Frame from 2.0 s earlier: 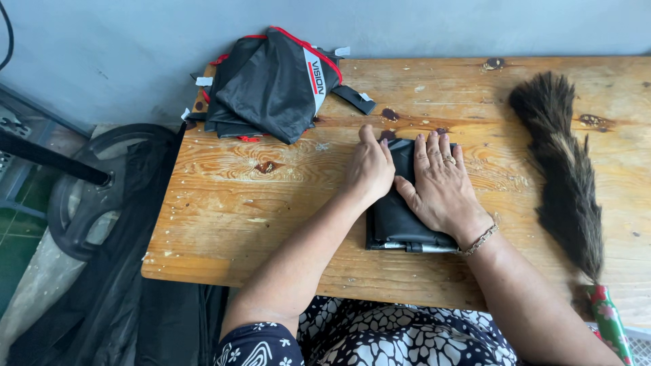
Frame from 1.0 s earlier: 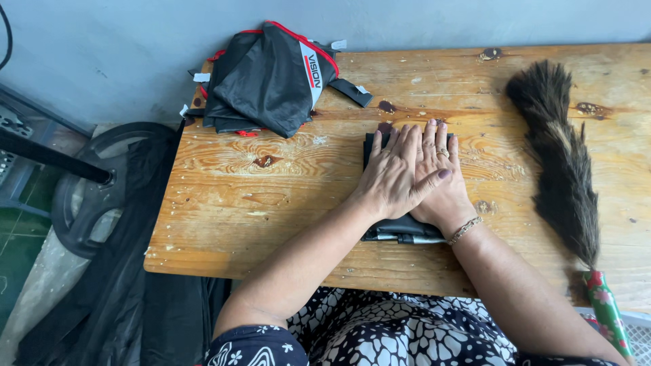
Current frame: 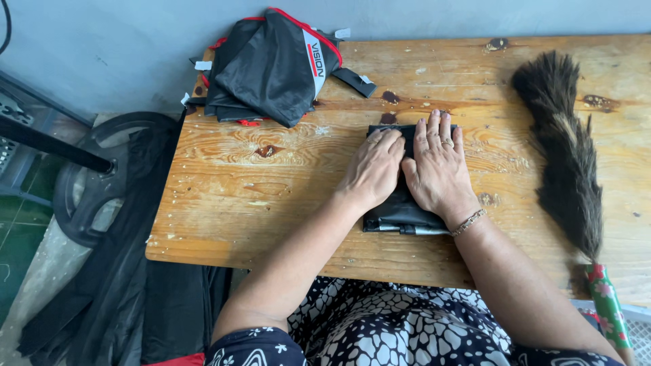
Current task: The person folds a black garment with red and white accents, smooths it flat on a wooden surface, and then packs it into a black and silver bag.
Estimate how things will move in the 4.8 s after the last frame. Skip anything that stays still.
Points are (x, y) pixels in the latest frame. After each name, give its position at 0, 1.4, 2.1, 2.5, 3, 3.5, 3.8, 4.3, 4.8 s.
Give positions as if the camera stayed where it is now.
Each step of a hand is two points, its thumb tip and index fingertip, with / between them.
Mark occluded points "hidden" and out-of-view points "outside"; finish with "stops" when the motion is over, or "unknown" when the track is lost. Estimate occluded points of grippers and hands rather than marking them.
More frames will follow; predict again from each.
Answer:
folded black garment bundle: (407, 181) (416, 174) (432, 130) (426, 129) (436, 129) (424, 139) (425, 155) (425, 162) (408, 162)
left hand: (403, 155)/(403, 141) (409, 157)/(381, 119) (421, 155)/(386, 107) (412, 166)/(379, 117) (409, 158)/(385, 131) (367, 137)/(375, 137) (392, 151)/(396, 157) (387, 206)/(395, 171) (403, 153)/(393, 121)
right hand: (405, 163)/(422, 123) (417, 137)/(457, 116) (428, 172)/(433, 127) (417, 172)/(418, 135) (418, 166)/(427, 141) (464, 155)/(459, 123) (500, 103)/(489, 104) (434, 146)/(449, 118) (415, 150)/(434, 115)

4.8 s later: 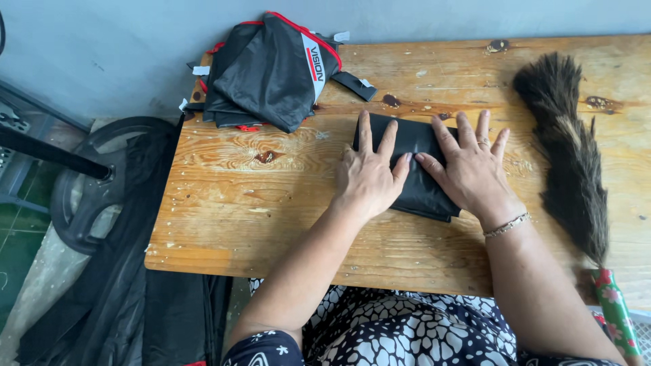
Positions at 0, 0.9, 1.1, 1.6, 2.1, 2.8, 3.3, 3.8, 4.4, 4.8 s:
folded black garment bundle: (410, 167) (411, 170) (410, 170) (410, 170) (411, 170) (411, 164) (423, 177) (408, 166) (438, 138) (432, 143)
left hand: (405, 158)/(394, 125) (413, 168)/(392, 133) (414, 169)/(393, 133) (411, 171)/(385, 133) (410, 168)/(385, 130) (408, 153)/(365, 131) (412, 182)/(395, 131) (292, 100)/(321, 75) (411, 175)/(389, 125) (410, 174)/(391, 130)
right hand: (418, 155)/(436, 118) (417, 149)/(432, 119) (416, 151)/(432, 118) (410, 154)/(431, 120) (412, 153)/(433, 121) (420, 155)/(443, 119) (452, 200)/(451, 112) (425, 211)/(424, 154) (431, 172)/(488, 90) (416, 168)/(443, 112)

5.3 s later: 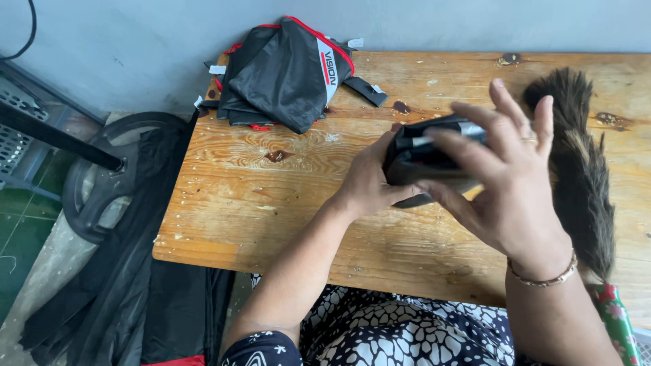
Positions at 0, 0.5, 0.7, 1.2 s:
folded black garment bundle: (435, 160) (431, 159) (426, 168) (417, 173)
left hand: (424, 184)/(412, 134) (413, 142)/(399, 127) (405, 137)/(386, 128) (391, 140)/(375, 138)
right hand: (419, 182)/(429, 135) (461, 125)/(498, 103) (445, 127)/(485, 117) (404, 164)/(426, 128)

